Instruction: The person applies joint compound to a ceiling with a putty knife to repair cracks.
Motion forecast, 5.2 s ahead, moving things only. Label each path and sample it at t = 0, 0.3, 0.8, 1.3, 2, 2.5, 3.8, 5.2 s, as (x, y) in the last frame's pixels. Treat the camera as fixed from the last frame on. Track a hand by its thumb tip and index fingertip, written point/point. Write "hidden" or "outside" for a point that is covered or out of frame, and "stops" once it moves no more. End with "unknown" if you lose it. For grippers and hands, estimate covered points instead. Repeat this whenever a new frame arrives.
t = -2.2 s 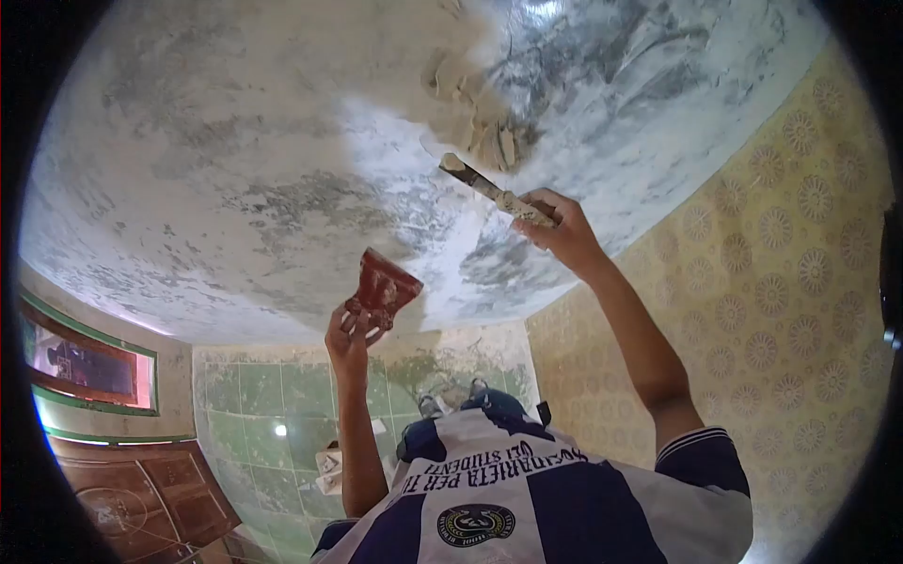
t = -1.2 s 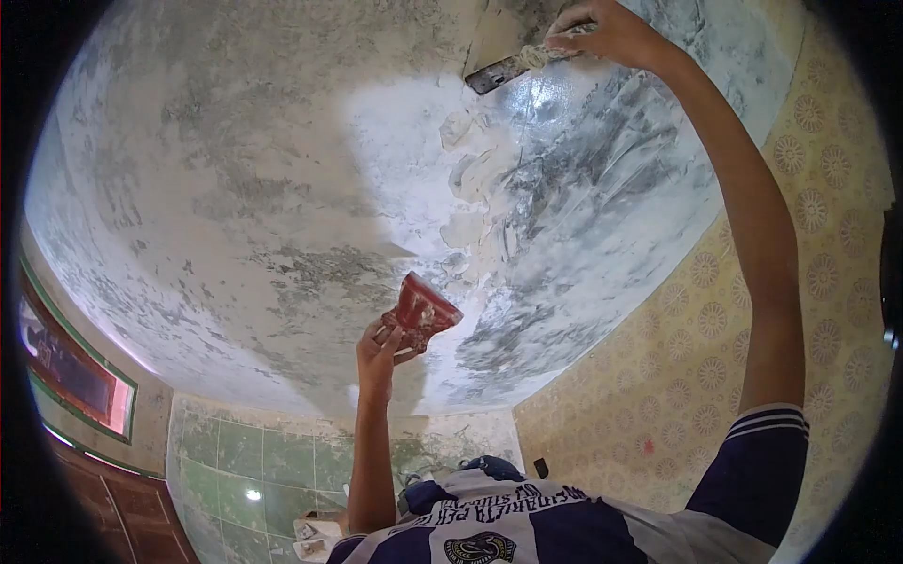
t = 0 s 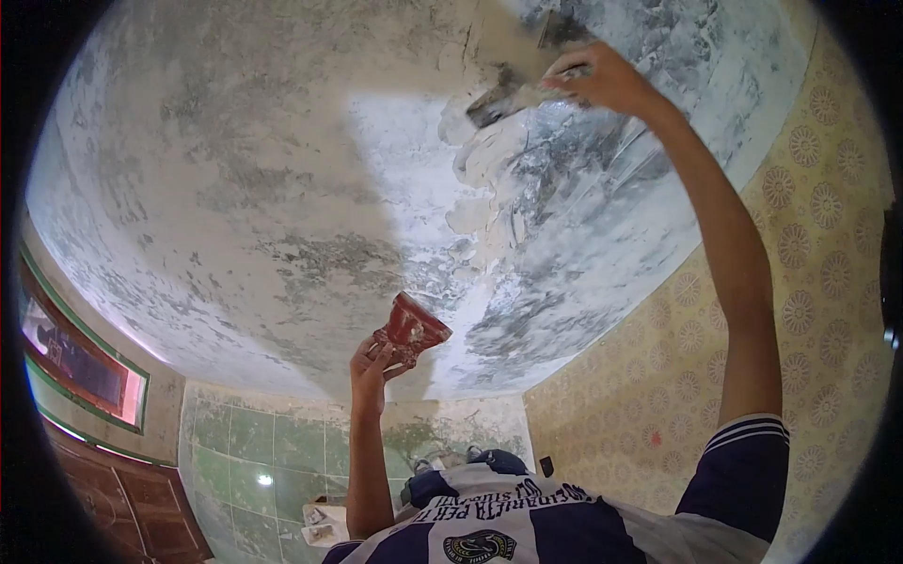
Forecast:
narrow metal putty knife: (528, 93) (556, 120) (440, 349) (467, 333) (459, 343) (425, 356) (464, 368) (407, 380)
wide red plastic scraper: (411, 329) (405, 330) (399, 359) (360, 346) (404, 375) (399, 376) (354, 363) (390, 357)
left hand: (390, 344)/(388, 332) (376, 343)/(380, 330) (363, 362)/(371, 349) (339, 368)/(333, 355) (372, 379)/(380, 364) (371, 380)/(378, 365) (331, 387)/(324, 371) (375, 389)/(362, 374)
right hand: (547, 84)/(550, 78) (590, 133)/(588, 103) (465, 335)/(456, 344) (498, 339)/(492, 345) (483, 341)/(464, 359) (456, 357)/(443, 370) (476, 388)/(470, 367) (432, 391)/(421, 391)

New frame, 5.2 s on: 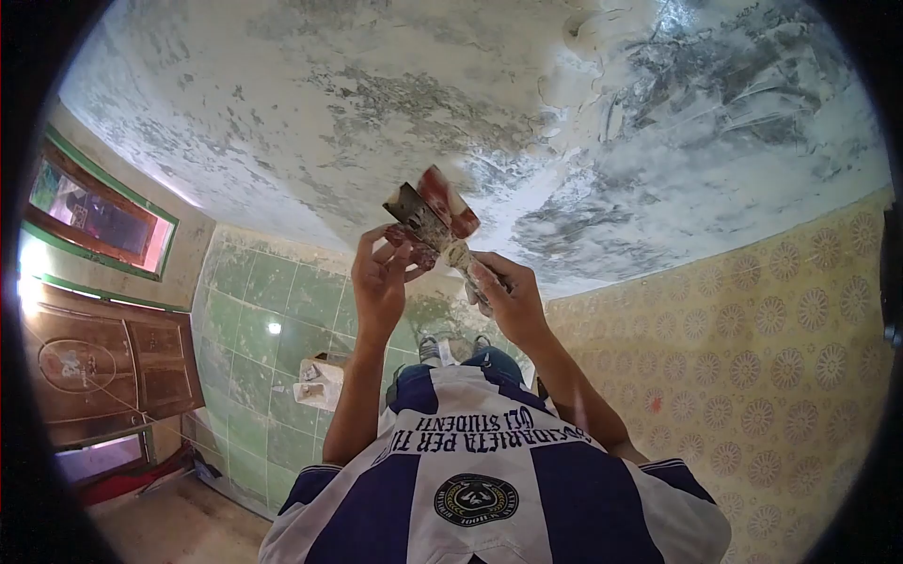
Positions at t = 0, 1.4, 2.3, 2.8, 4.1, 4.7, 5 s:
narrow metal putty knife: (447, 245) (607, 117) (592, 54) (631, 114) (471, 222) (505, 216) (486, 234)
wide red plastic scraper: (435, 214) (413, 232) (413, 227) (406, 225) (416, 229) (388, 197) (401, 192)
left hand: (406, 248)/(396, 227) (391, 254)/(382, 238) (391, 249)/(384, 233) (380, 244)/(374, 227) (382, 217)/(396, 201) (357, 212)/(355, 198) (376, 214)/(365, 201)
right hand: (474, 267)/(460, 263) (633, 137)/(630, 140) (625, 47)/(633, 72) (669, 116)/(662, 130) (505, 211)/(487, 224) (535, 231)/(520, 241) (513, 253)/(502, 255)

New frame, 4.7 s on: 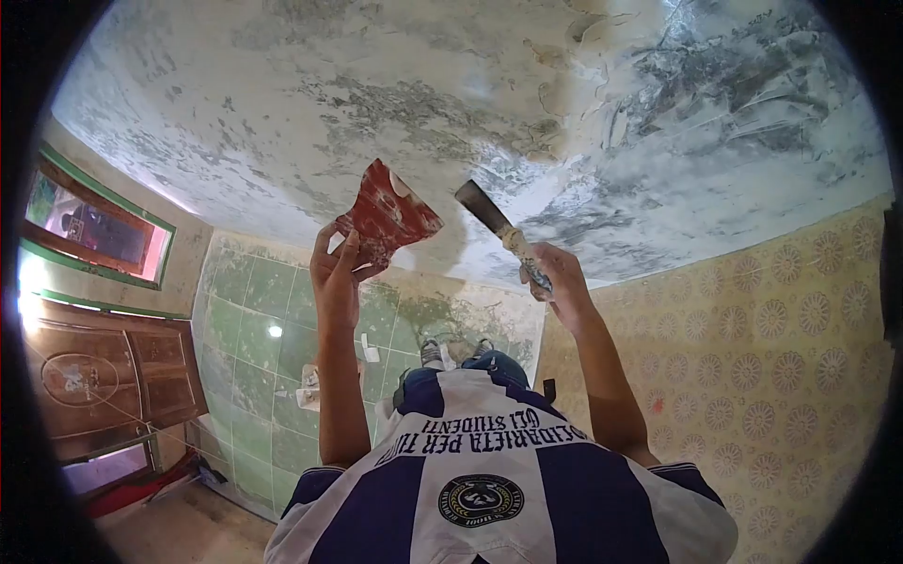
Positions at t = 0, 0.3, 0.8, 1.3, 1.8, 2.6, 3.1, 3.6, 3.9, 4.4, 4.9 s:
narrow metal putty knife: (506, 234) (487, 252) (475, 239) (568, 176) (625, 92) (542, 170) (451, 226) (530, 228) (517, 268) (531, 244) (587, 199)
wide red plastic scraper: (385, 217) (398, 212) (416, 233) (409, 238) (418, 237) (423, 228) (402, 259) (407, 246) (438, 238) (476, 253) (466, 275)
left hand: (354, 234)/(351, 219) (373, 236)/(362, 222) (389, 249)/(381, 231) (382, 257)/(373, 241) (389, 255)/(382, 238) (394, 248)/(387, 232) (362, 268)/(370, 246) (381, 279)/(366, 257) (424, 272)/(401, 258) (451, 272)/(438, 257) (449, 296)/(433, 283)
right hand: (538, 249)/(522, 259) (515, 271)/(503, 273) (506, 261)/(490, 259) (594, 215)/(574, 196) (665, 135)/(652, 103) (583, 201)/(557, 189) (479, 250)/(476, 227) (558, 242)/(538, 237) (551, 277)/(536, 277) (566, 254)/(549, 258) (608, 227)/(593, 213)

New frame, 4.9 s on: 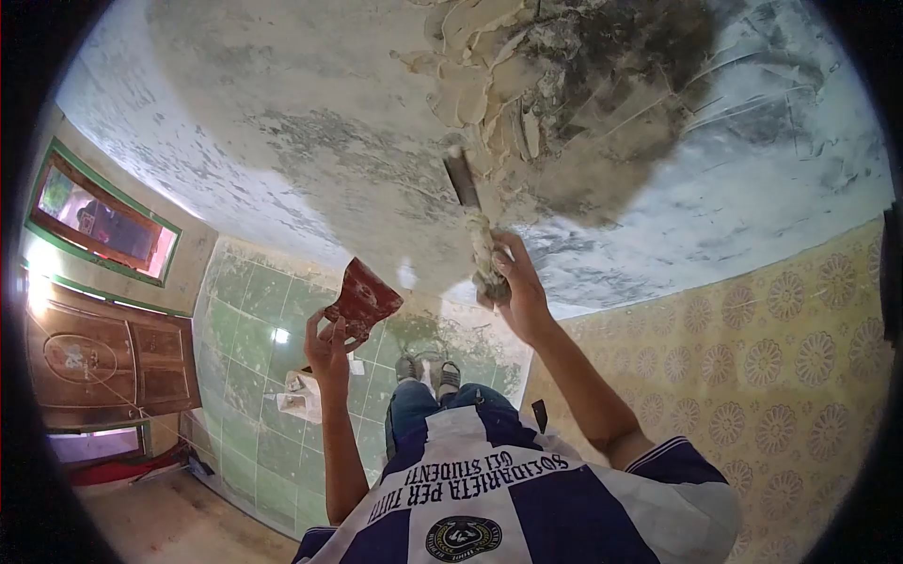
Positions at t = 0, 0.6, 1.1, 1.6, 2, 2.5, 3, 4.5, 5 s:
narrow metal putty knife: (476, 221) (442, 123) (429, 132) (515, 190) (458, 279) (455, 295) (424, 320) (495, 232) (437, 139)
wide red plastic scraper: (363, 300) (364, 305) (365, 312) (355, 327) (380, 313) (343, 306) (336, 289) (351, 318) (336, 291)
left hand: (340, 320)/(330, 306) (345, 323)/(336, 309) (347, 332)/(338, 320) (339, 345)/(329, 331) (338, 326)/(341, 305) (309, 327)/(315, 306) (321, 327)/(304, 312) (333, 341)/(322, 328) (315, 311)/(308, 299)
right hand: (500, 253)/(487, 237) (489, 142)/(465, 129) (485, 147)/(455, 142) (568, 220)/(545, 203) (492, 298)/(469, 300) (477, 317)/(480, 302) (460, 331)/(448, 338) (509, 268)/(507, 246) (500, 166)/(467, 150)

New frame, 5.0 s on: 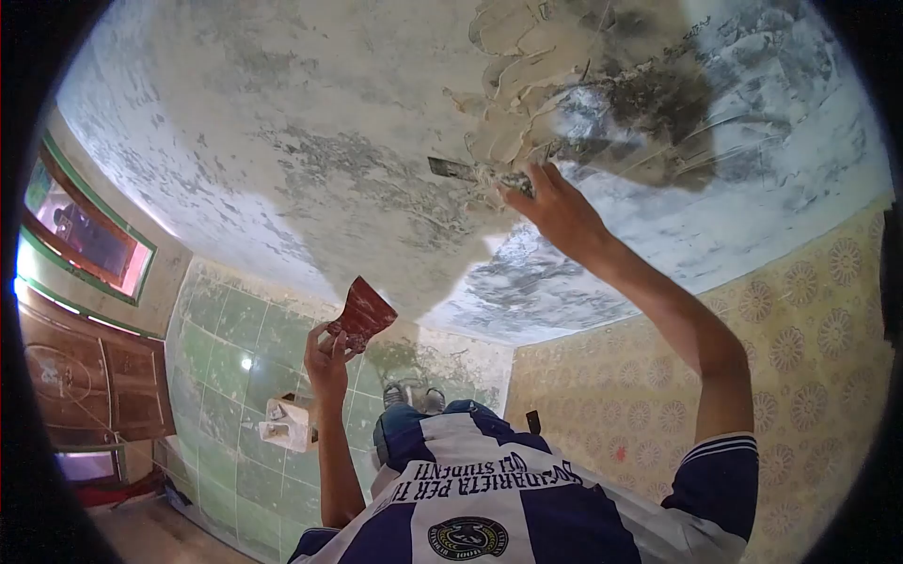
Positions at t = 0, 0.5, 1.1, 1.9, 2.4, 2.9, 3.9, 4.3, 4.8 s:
narrow metal putty knife: (481, 175) (526, 162) (523, 203) (464, 263) (428, 294) (422, 287) (422, 265) (375, 267) (288, 305)
wide red plastic scraper: (363, 314) (340, 298) (320, 296) (349, 286) (350, 293) (345, 267) (425, 277) (379, 291) (304, 327)
left hand: (342, 335)/(333, 323) (320, 316)/(314, 304) (300, 314)/(294, 301) (322, 300)/(321, 289) (313, 293)/(322, 280) (323, 298)/(321, 287) (375, 306)/(384, 310) (368, 325)/(379, 313) (316, 356)/(315, 337)
right hand: (535, 203)/(509, 188) (580, 196)/(541, 177) (550, 250)/(544, 228) (495, 297)/(472, 286) (443, 321)/(442, 295) (442, 316)/(436, 310) (430, 314)/(422, 329) (389, 325)/(388, 345) (322, 355)/(329, 373)

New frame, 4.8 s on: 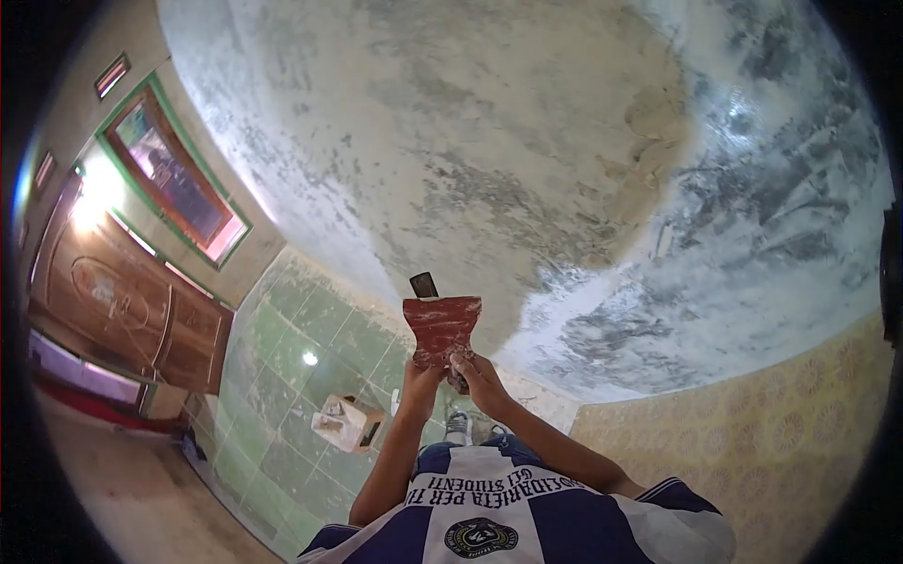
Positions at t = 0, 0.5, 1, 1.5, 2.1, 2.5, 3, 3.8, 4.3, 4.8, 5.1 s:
narrow metal putty knife: (432, 305) (393, 351) (380, 396) (386, 412) (378, 419) (374, 416) (369, 415) (359, 408) (353, 408) (349, 396) (359, 381)
wide red plastic scraper: (442, 327) (429, 347) (487, 315) (492, 329) (483, 335) (484, 318) (476, 316) (463, 316) (454, 315) (458, 310) (480, 293)
left hand: (444, 355)/(446, 339) (412, 370)/(417, 359) (382, 410)/(393, 404) (382, 426)/(397, 427) (376, 431)/(390, 433) (372, 427)/(386, 431) (368, 425)/(382, 427) (361, 422)/(373, 425) (352, 419)/(365, 424) (348, 407)/(362, 410) (358, 393)/(368, 392)
right hand: (456, 353)/(456, 371) (449, 372)/(439, 380) (494, 347)/(482, 352) (509, 341)/(497, 338) (508, 333)/(494, 336) (500, 324)/(490, 325) (491, 322)/(483, 322) (481, 321)/(473, 319) (473, 318)/(465, 320) (478, 313)/(468, 316) (502, 303)/(492, 300)

